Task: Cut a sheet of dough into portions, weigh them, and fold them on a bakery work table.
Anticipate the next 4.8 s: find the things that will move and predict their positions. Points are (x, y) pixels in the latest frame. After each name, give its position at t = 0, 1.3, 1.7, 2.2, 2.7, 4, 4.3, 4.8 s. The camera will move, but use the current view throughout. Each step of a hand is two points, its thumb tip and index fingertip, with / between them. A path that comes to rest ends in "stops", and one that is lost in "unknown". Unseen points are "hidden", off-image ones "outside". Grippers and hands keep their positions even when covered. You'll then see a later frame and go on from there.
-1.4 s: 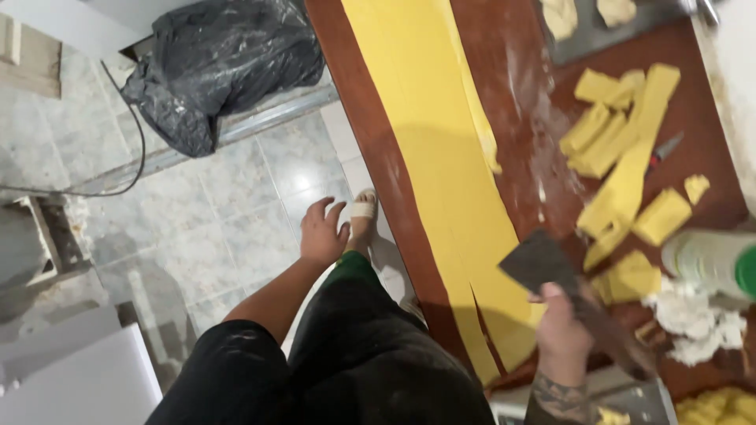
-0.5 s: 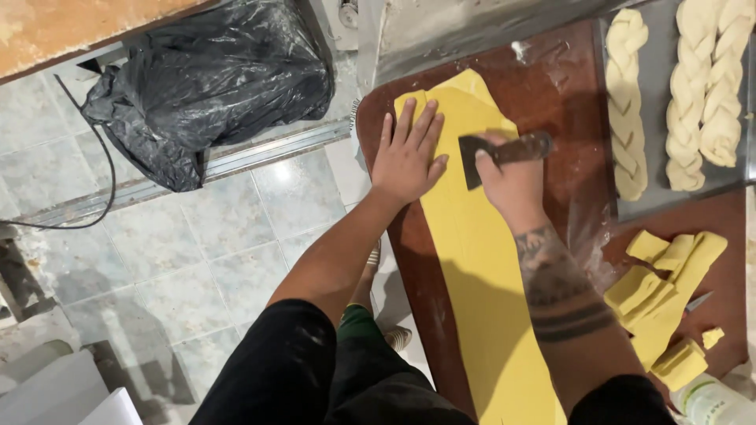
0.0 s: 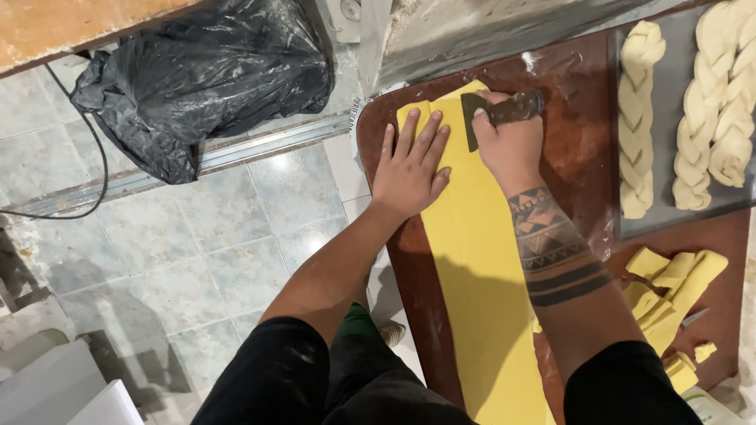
metal dough scraper with wooden handle: (500, 113) outside outside outside outside outside (545, 392) (558, 233)
left hand: (447, 171)/(447, 127) (368, 319)/(356, 282) (348, 347)/(334, 318) (345, 356)/(332, 331) (362, 366)/(350, 338) (363, 243)/(364, 223) (411, 190)/(411, 150) (469, 160)/(484, 120)
right hand: (479, 114)/(478, 93) outside outside outside outside (546, 422)/(542, 404) (534, 377)/(534, 361) (537, 220)/(539, 210)

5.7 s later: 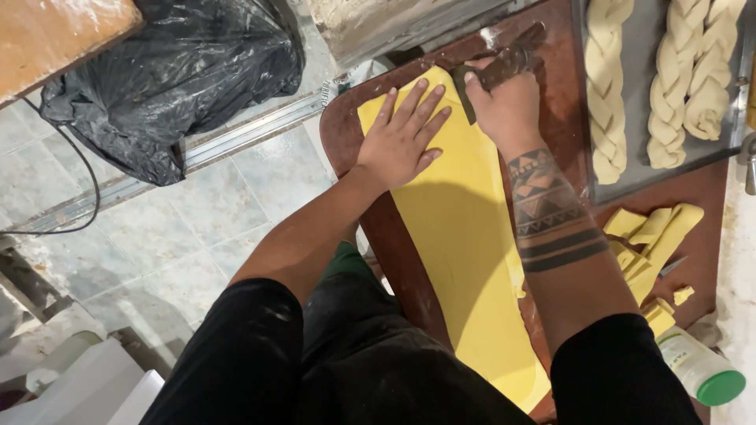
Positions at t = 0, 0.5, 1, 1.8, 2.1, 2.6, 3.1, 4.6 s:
metal dough scraper with wooden handle: (494, 73) (494, 79) (490, 84) (502, 140) (508, 171) (516, 206) (517, 225) (538, 307)
left hand: (440, 151)/(449, 106) (374, 135)/(382, 97) (453, 152)/(458, 103) (454, 153)/(461, 105) (453, 150)/(457, 109) (469, 217)/(483, 182) (483, 241)/(494, 213) (513, 344)/(517, 311)
right hand: (474, 73)/(468, 65) (475, 78)/(473, 68) (474, 84)/(469, 76) (489, 138)/(482, 127) (496, 167)/(490, 159) (504, 203)/(495, 189) (506, 224)/(501, 219) (531, 308)/(527, 299)

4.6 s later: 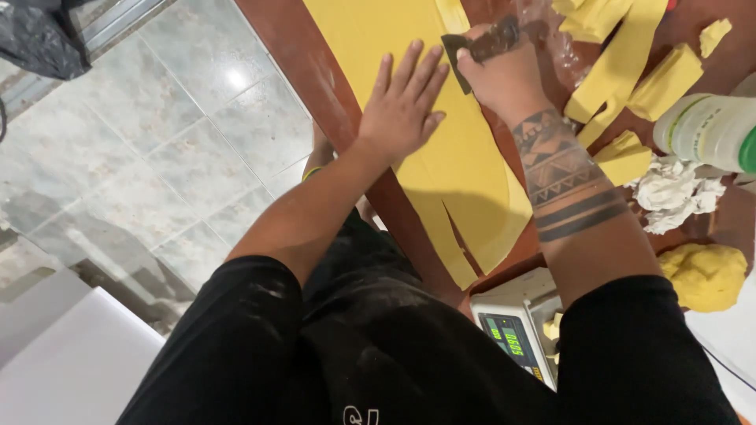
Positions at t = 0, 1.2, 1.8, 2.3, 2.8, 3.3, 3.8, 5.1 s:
metal dough scraper with wooden handle: (478, 50) (512, 151) (526, 182) (533, 204) (538, 226) (542, 243) (531, 252) (503, 296)
thin yellow dough trimmings: (452, 18) (452, 18) (452, 18) (452, 18) (452, 18) (452, 18) (452, 18) outside
left hand: (447, 113)/(447, 61) (469, 180)/(481, 141) (476, 201)/(491, 169) (496, 251)/(511, 222) (506, 267)/(518, 239) (504, 265)/(518, 240) (478, 251)/(509, 238) (557, 9)/outside
right hand: (467, 50)/(462, 44) (502, 153)/(495, 155) (516, 184)/(514, 188) (518, 206)/(518, 197) (520, 224)/(525, 215) (527, 240)/(530, 232) (526, 243)/(527, 240) (500, 275)/(499, 262)

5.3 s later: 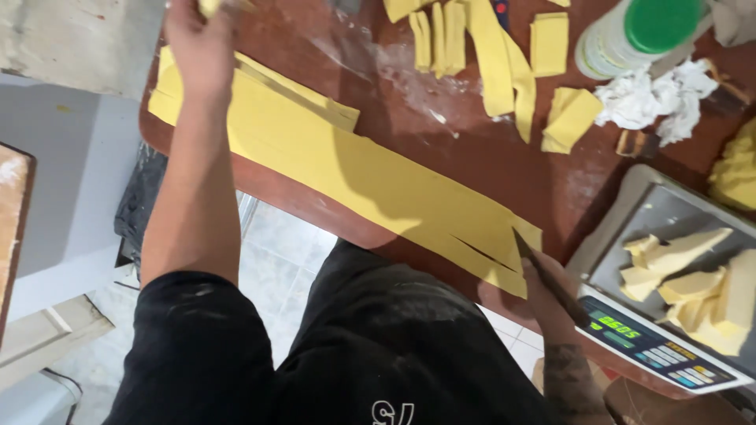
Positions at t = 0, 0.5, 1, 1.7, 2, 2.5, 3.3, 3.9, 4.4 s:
metal dough scraper with wooden handle: (549, 279) (446, 263) (427, 254) (416, 264) (411, 281) (412, 328) (544, 209) (560, 176) (573, 180)
thin yellow dough trimmings: (219, 9) (338, 95) (231, 40) (283, 55) (368, 95) (443, 51) outside stops
left hand: (239, 12)/outside (332, 117)/(326, 83) (177, 9)/(194, 5) (269, 24)/(261, 14) (350, 54)/(353, 51) unknown
right hand: (527, 262)/(526, 252) (413, 230)/(420, 221) (389, 220)/(395, 217) (386, 227)/(394, 221) (392, 250)/(401, 238) (404, 299)/(412, 289) (533, 193)/(524, 197) (545, 183)/(537, 190) (454, 235)/(456, 235)

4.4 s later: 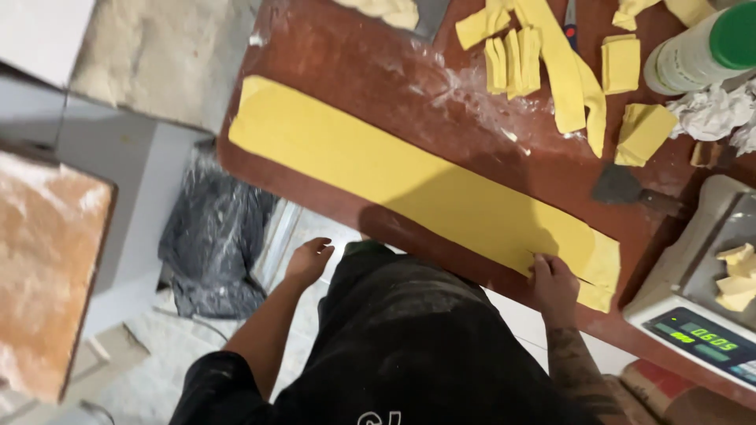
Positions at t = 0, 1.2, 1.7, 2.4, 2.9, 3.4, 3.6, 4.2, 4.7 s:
long yellow dough strip: (562, 65) (550, 43) (585, 1) (590, 92) (510, 139) (409, 210) (386, 217) (381, 193) (355, 197)
left hand: (334, 247)/(329, 242) (335, 216)/(336, 215) (523, 67)/(516, 79) (712, 28)/(710, 39) (405, 158)/(390, 150) (304, 191)/(304, 180) (284, 177)/(285, 178) (288, 160)/(299, 157) (254, 167)/(262, 153)
right hand: (537, 258)/(536, 257) (560, 95)/(582, 92) (590, 32)/(592, 21) (566, 63)/(594, 24) (620, 175)/(648, 173) (526, 258)/(531, 249) (486, 242)/(503, 252) (396, 213)/(403, 186) (359, 215)/(374, 201)

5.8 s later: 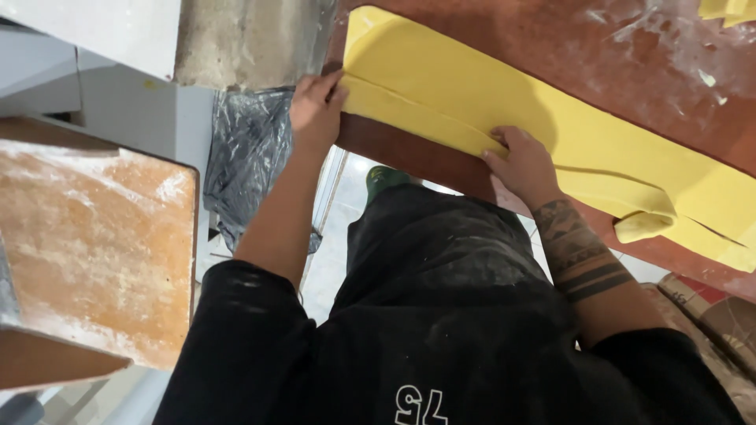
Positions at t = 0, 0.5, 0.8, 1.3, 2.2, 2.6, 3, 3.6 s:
long yellow dough strip: (496, 148) (540, 162) (533, 159) (615, 185) (642, 200) (662, 206) (647, 200) (608, 189)
left hand: (342, 89)/(340, 72) (421, 129)/(431, 110) (523, 189)/(552, 161) (534, 182)/(564, 163) (588, 208)/(622, 188) (610, 218)/(650, 200) (596, 214)/(638, 198) (537, 184)/(558, 159)
right hand: (488, 153)/(495, 134) (657, 215)/(684, 207) (635, 227)/(669, 218) (672, 249)/(699, 218) (720, 263)/(741, 241) (711, 261)/(739, 241) (707, 255)/(732, 237) (595, 211)/(615, 182)

